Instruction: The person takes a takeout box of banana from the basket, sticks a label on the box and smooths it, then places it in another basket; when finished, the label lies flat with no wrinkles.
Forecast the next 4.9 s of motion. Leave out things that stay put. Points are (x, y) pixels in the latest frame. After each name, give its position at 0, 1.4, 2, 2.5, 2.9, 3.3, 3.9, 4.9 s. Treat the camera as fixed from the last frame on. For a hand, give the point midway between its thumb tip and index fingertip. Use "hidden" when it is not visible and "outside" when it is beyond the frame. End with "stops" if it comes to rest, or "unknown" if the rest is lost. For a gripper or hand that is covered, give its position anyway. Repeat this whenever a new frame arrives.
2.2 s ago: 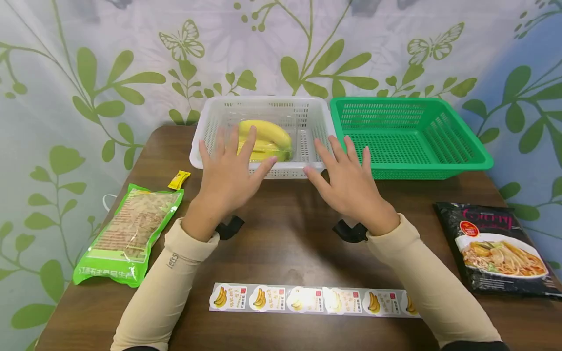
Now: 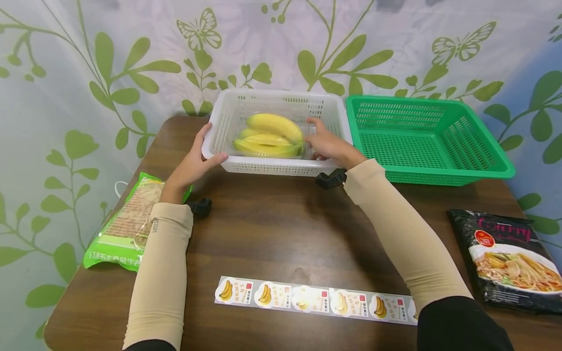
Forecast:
clear plastic box of bananas: (270, 136) (271, 131) (269, 123) (269, 123) (274, 131) (283, 146) (310, 186) (314, 217)
right hand: (310, 128) (312, 125) (315, 117) (322, 115) (336, 121) (354, 141) (382, 185) (373, 219)

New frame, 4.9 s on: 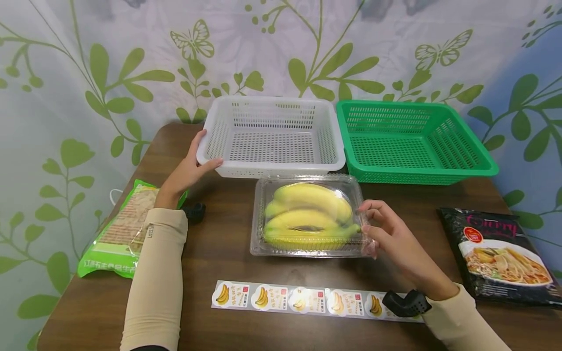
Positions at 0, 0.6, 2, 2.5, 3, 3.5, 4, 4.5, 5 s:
left hand: (215, 144) (215, 144) (173, 125) (217, 238) (252, 291) (248, 303) (244, 303) stops
right hand: (365, 217) (360, 224) (401, 210) (336, 295) (303, 310) (301, 304) stops

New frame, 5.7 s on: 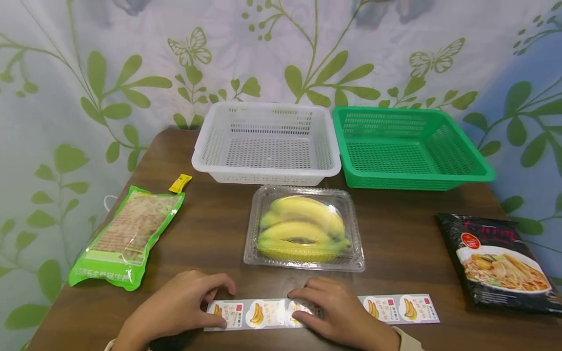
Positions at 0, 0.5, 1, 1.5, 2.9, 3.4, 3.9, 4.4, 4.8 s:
banana sticker label: (227, 314) (226, 319) (225, 321) (225, 317) (233, 266) (249, 246) (275, 230) (304, 224) (308, 222)
left hand: (234, 315) (228, 323) (229, 323) (226, 320) (231, 268) (246, 245) (275, 229) (303, 222) (308, 219)
right hand: (296, 308) (296, 308) (295, 309) (295, 309) (368, 242) (365, 231) stops

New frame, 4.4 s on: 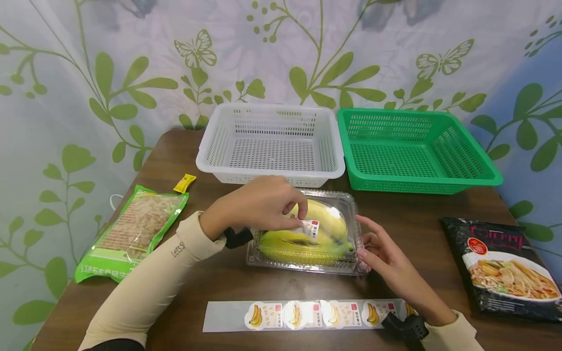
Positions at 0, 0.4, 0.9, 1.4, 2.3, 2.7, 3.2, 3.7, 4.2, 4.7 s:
left hand: (304, 225) (309, 221) (313, 220) (307, 232) (309, 235) (314, 245) (317, 235) (272, 215) (262, 212) (261, 209)
right hand: (363, 235) (364, 235) (364, 235) (364, 235) (364, 235) (365, 235) (364, 235) (367, 234) (404, 218) (484, 178)

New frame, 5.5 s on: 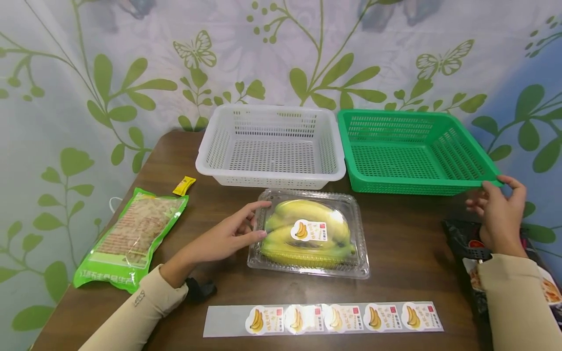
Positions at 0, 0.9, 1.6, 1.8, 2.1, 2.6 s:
clear plastic box of bananas: (308, 233) (311, 233) (325, 237) (340, 230) (362, 212) (398, 182)
banana sticker label: (309, 230) (314, 232) (330, 238) (345, 230) (365, 211) (398, 178)
left hand: (270, 220) (274, 221) (291, 221) (300, 213) (317, 194) (347, 162)

